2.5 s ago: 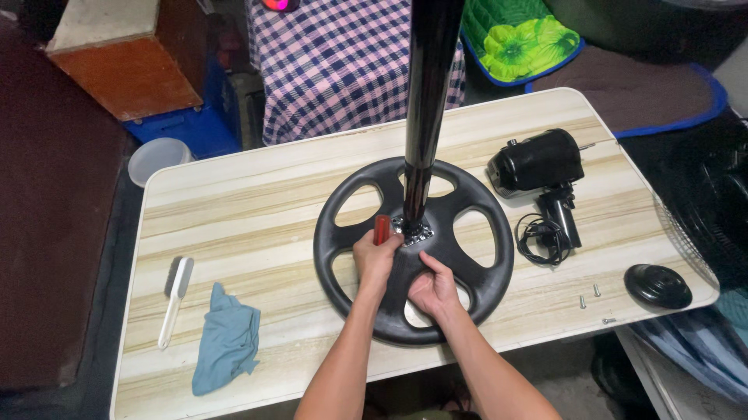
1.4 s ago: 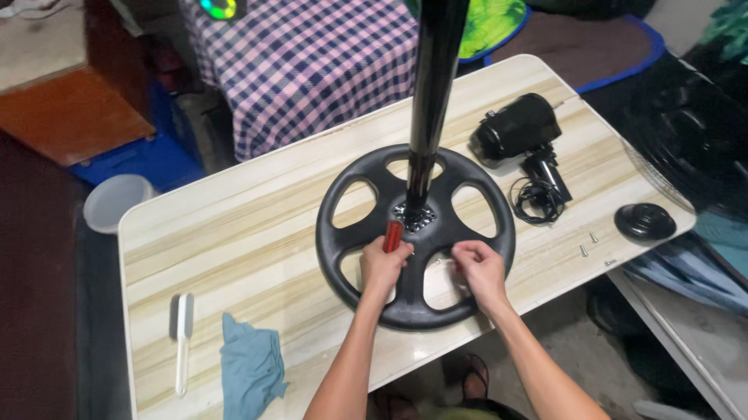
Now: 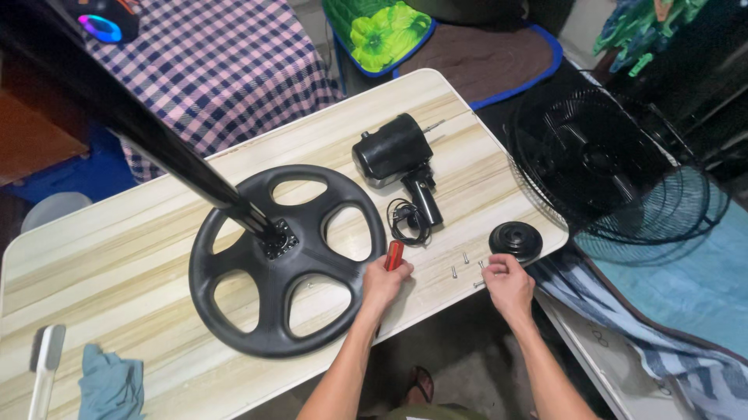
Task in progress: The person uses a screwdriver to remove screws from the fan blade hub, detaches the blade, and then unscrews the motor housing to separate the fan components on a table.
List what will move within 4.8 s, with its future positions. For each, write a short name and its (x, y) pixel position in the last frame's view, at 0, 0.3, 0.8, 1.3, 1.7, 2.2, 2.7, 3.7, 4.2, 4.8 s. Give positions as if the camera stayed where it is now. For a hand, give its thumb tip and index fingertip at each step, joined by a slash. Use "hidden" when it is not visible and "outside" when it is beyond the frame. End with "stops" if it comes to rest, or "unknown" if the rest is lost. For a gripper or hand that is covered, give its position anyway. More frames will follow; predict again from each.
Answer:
red-handled screwdriver: (393, 260) (360, 262) (199, 298) (182, 310) (186, 326) stops
long black fan pole: (134, 126) (134, 126) (134, 126) (134, 126) (136, 88) (140, 84) (63, 133) (92, 226) (294, 150) (518, 152)
left hand: (410, 265)/(405, 269) (379, 264)/(374, 269) (211, 291)/(196, 293) (193, 310)/(183, 310) (270, 226)/(247, 206) (272, 204)/(266, 203) (227, 237)/(226, 237) (260, 304)/(252, 304) (335, 273)/(337, 261) (500, 253)/(490, 229)
right hand: (486, 268)/(493, 260) (450, 247)/(455, 244) (306, 266)/(312, 257) (277, 259)/(292, 229) (280, 262)/(297, 211) (283, 267)/(300, 210) (283, 264)/(300, 213) (222, 286)/(237, 260) (355, 227)/(380, 203) (540, 227)/(560, 210)

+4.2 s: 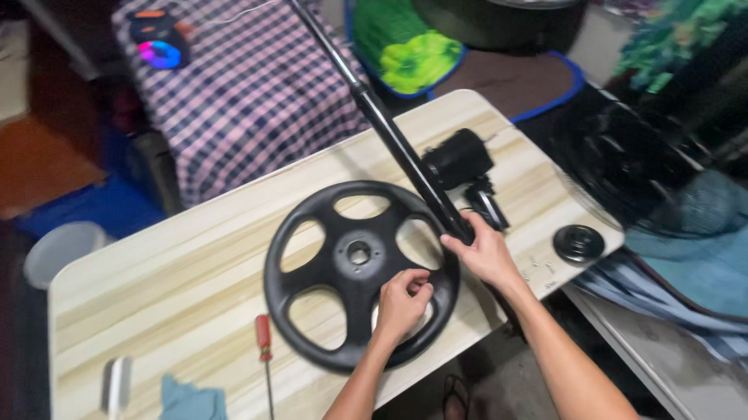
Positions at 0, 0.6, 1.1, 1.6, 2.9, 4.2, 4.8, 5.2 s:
round black spoked fan base: (361, 266) (361, 266) (361, 266) (361, 266) (364, 267) (307, 220) (501, 164) (615, 178)
long black fan pole: (409, 163) (569, 178) (548, 191) (540, 194) (504, 198) stops
round black plastic collar cap: (579, 244) (579, 244) (585, 238) (579, 233) (562, 240) stops
left hand: (428, 285)/(426, 273) (583, 263)/(568, 241) (606, 256)/(583, 216) (604, 249)/(573, 209) (438, 352)/(412, 343) (247, 321)/(261, 321) (418, 200)/(410, 195) (547, 178)/(538, 179)
right hand: (445, 239)/(464, 216) (616, 238)/(632, 222) (612, 235)/(622, 214) (600, 235)/(612, 214) (473, 250)/(473, 240) (410, 240)/(400, 247) (581, 237)/(569, 236) (701, 237)/(688, 238)

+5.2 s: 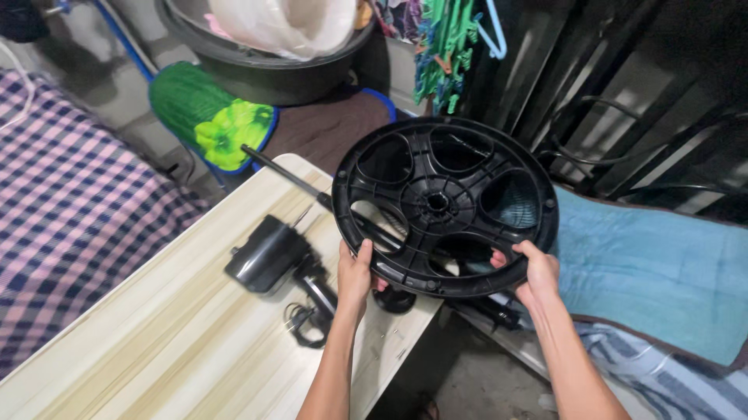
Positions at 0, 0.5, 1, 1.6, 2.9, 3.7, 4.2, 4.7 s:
round black spoked fan base: (442, 205) (494, 180) (497, 174) (492, 166) stops
bunch of silver screws: (418, 315) (418, 315) (418, 315) (418, 315) (418, 315) (413, 313) (439, 300) (422, 297)
left hand: (367, 240)/(364, 239) (435, 195)/(427, 196) (430, 206)/(420, 194) (289, 318)/(288, 314) (260, 410)/(259, 407) (406, 324)/(398, 309) (437, 307)/(431, 295) (378, 304)/(373, 298)
right hand: (518, 246)/(511, 247) (566, 209)/(576, 215) (566, 199)/(600, 193) (400, 253)/(401, 247) (296, 381)/(297, 374) (423, 320)/(423, 309) (441, 299)/(439, 288) (429, 284)/(429, 272)

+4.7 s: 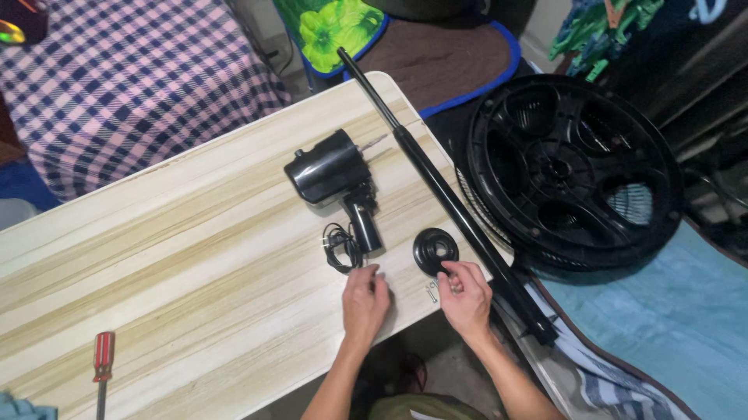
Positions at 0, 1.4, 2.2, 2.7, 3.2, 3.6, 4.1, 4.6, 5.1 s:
red-handled screwdriver: (103, 371) (103, 371) (97, 347) stops
black fan motor with cord: (327, 169) (259, 262) (240, 272) (248, 290) (258, 286) (261, 283) (253, 286) stops
round black knob: hidden (234, 281) (234, 281) (234, 281) (234, 281) (234, 281) (234, 281) (234, 281) (201, 291)
small black pull knob: hidden hidden hidden hidden hidden hidden (221, 305) (229, 301) (177, 305)
left hand: (379, 274)/(377, 266) (215, 296)/(219, 284) (107, 354)/(103, 351) (184, 308)/(191, 294) (206, 300)/(211, 296) (218, 290)/(217, 308) (188, 296)/(177, 302) (213, 290)/(222, 298) (171, 314)/(167, 313)
right hand: (441, 274)/(445, 262) (257, 316)/(253, 228) (230, 320)/(251, 239) (251, 343)/(228, 266) stops

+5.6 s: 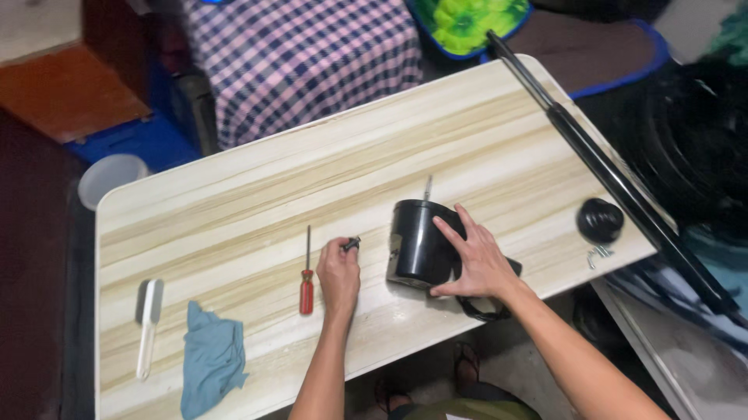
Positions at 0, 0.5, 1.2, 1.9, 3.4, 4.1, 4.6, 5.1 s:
red-handled screwdriver: (307, 276) (307, 276) (307, 276) (307, 276) (347, 273) (367, 294) (361, 305) (373, 282)
black fan motor with cord: (424, 245) (410, 252) (410, 252) (410, 252) (420, 228) (422, 214) stops
round black knob: (347, 246) (577, 215) (613, 235) (634, 246) stops
small black pull knob: (354, 241) (556, 222) (604, 231) (642, 237) stops
left hand: (352, 250)/(347, 243) (553, 226)/(551, 214) (645, 251)/(647, 229) (603, 219)/(573, 206) (348, 288)/(339, 280) (367, 302)/(361, 290) (375, 296)/(370, 283) (375, 285)/(367, 287)
right hand: (435, 295)/(436, 218) (547, 254)/(565, 229) (628, 262)/(630, 254) (617, 259)/(632, 250) (430, 265)/(446, 191) (433, 247)/(445, 181) stops

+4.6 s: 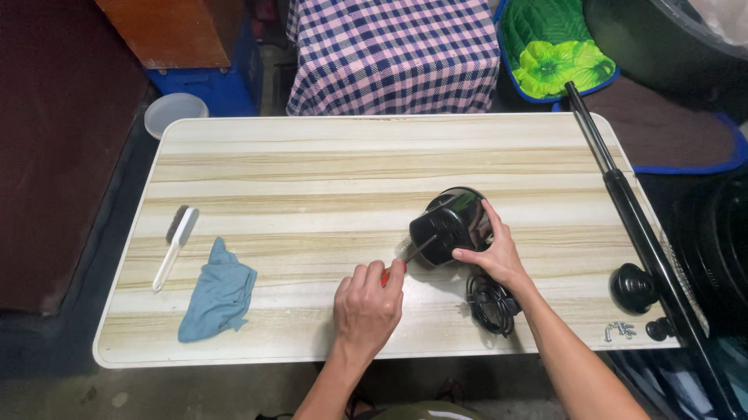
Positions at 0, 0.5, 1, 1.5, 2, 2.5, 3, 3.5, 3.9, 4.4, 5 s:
red-handled screwdriver: (388, 273) (404, 258) (404, 262) (383, 277) (382, 289) (384, 287) (381, 291) (373, 291) (374, 288) (380, 293) (387, 297)
left hand: (397, 277)/(397, 263) (400, 267)/(391, 268) (395, 264)/(386, 279) (380, 272)/(377, 281) (390, 294)/(368, 289) (383, 292)/(377, 299) (384, 300)/(371, 293) (383, 297)/(373, 291) (381, 300)/(370, 293) (379, 305)/(365, 289) (382, 299)/(372, 293)
right hand: (454, 256)/(485, 200) (454, 255)/(487, 200) (447, 258)/(478, 197) (440, 267)/(474, 200) (440, 270)/(471, 199) (437, 274)/(470, 201) (427, 273)/(465, 200) (421, 267)/(454, 196) stops

